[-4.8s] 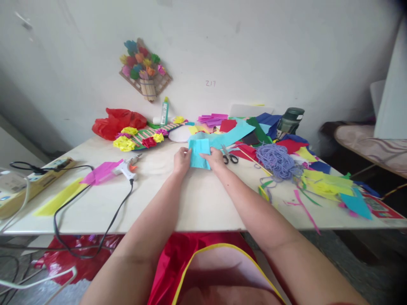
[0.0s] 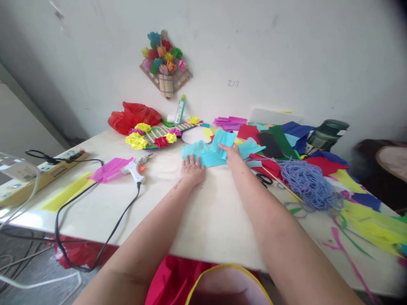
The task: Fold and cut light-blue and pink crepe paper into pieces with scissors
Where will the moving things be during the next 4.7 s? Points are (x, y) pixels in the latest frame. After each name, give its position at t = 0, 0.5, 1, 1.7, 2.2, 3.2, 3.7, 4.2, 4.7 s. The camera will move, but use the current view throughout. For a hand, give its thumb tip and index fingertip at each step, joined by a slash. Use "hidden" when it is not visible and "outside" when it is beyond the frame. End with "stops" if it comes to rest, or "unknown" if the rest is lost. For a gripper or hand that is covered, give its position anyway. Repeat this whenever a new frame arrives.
folded light-blue crepe paper pieces: (221, 144) (200, 151) (196, 154) (193, 156) stops
right hand: (217, 144)/(222, 140) (196, 152)/(200, 147) (193, 157)/(196, 149) (191, 160)/(195, 154) (190, 161)/(192, 154) stops

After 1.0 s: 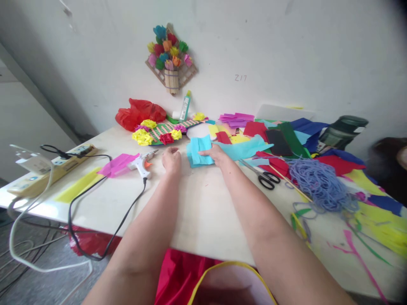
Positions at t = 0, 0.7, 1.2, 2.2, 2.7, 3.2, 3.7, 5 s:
left hand: (176, 155)/(177, 150) (183, 155)/(180, 150) (184, 156)/(182, 154) (185, 157)/(179, 152) (192, 157)/(184, 149) (192, 158)/(184, 149) (194, 157)/(190, 154) (195, 158)/(191, 154)
right hand: (198, 154)/(201, 146) (196, 157)/(200, 150) (195, 158)/(197, 150) (195, 158)/(196, 154) (195, 158)/(196, 153) (195, 158)/(196, 153) (195, 158)/(196, 152) (207, 158)/(210, 153)

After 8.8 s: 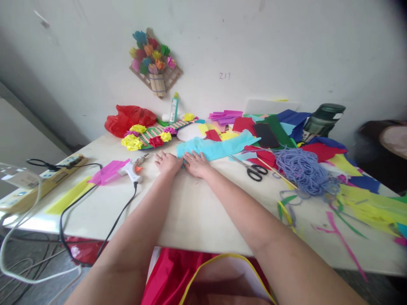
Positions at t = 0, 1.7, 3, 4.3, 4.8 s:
left hand: (182, 157)/(172, 157) (185, 157)/(181, 158) (190, 157)/(187, 156) (191, 155)/(192, 157) (191, 160)/(192, 159)

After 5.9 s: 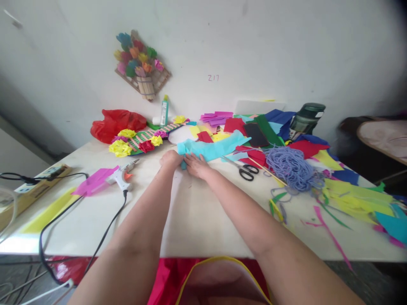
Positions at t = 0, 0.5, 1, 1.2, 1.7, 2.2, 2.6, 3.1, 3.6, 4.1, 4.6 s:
black-handled scissors: (242, 169) (242, 169) (242, 169) (242, 169) (242, 169) (242, 169) (242, 169) (235, 165) (239, 164) (238, 159) (209, 160)
left hand: (184, 156)/(178, 156) (182, 158)/(179, 157) (187, 155)/(185, 157) (186, 151)/(185, 152) (189, 149)/(188, 152) (191, 149)/(190, 148) (191, 149)/(190, 148) (189, 149)/(190, 148) (188, 149)/(188, 146) (187, 148)/(187, 146) (184, 146)/(184, 144)

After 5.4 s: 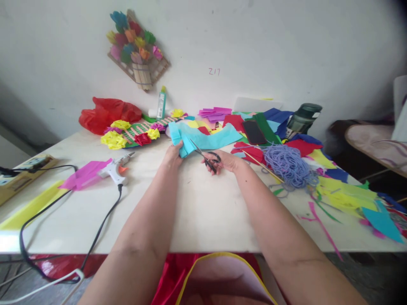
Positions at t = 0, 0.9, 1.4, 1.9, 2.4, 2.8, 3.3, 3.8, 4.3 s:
black-handled scissors: (205, 157) (200, 155) (200, 155) (200, 155) (200, 155) (201, 155) (206, 166) (193, 163) (193, 163)
right hand: (203, 153)/(203, 163) (196, 152)/(199, 162) (196, 152)/(199, 161) (196, 151)/(199, 161) (197, 151)/(199, 160) (199, 152)/(201, 161) (209, 174)/(207, 171) (194, 160)/(200, 166) (192, 143)/(194, 145)

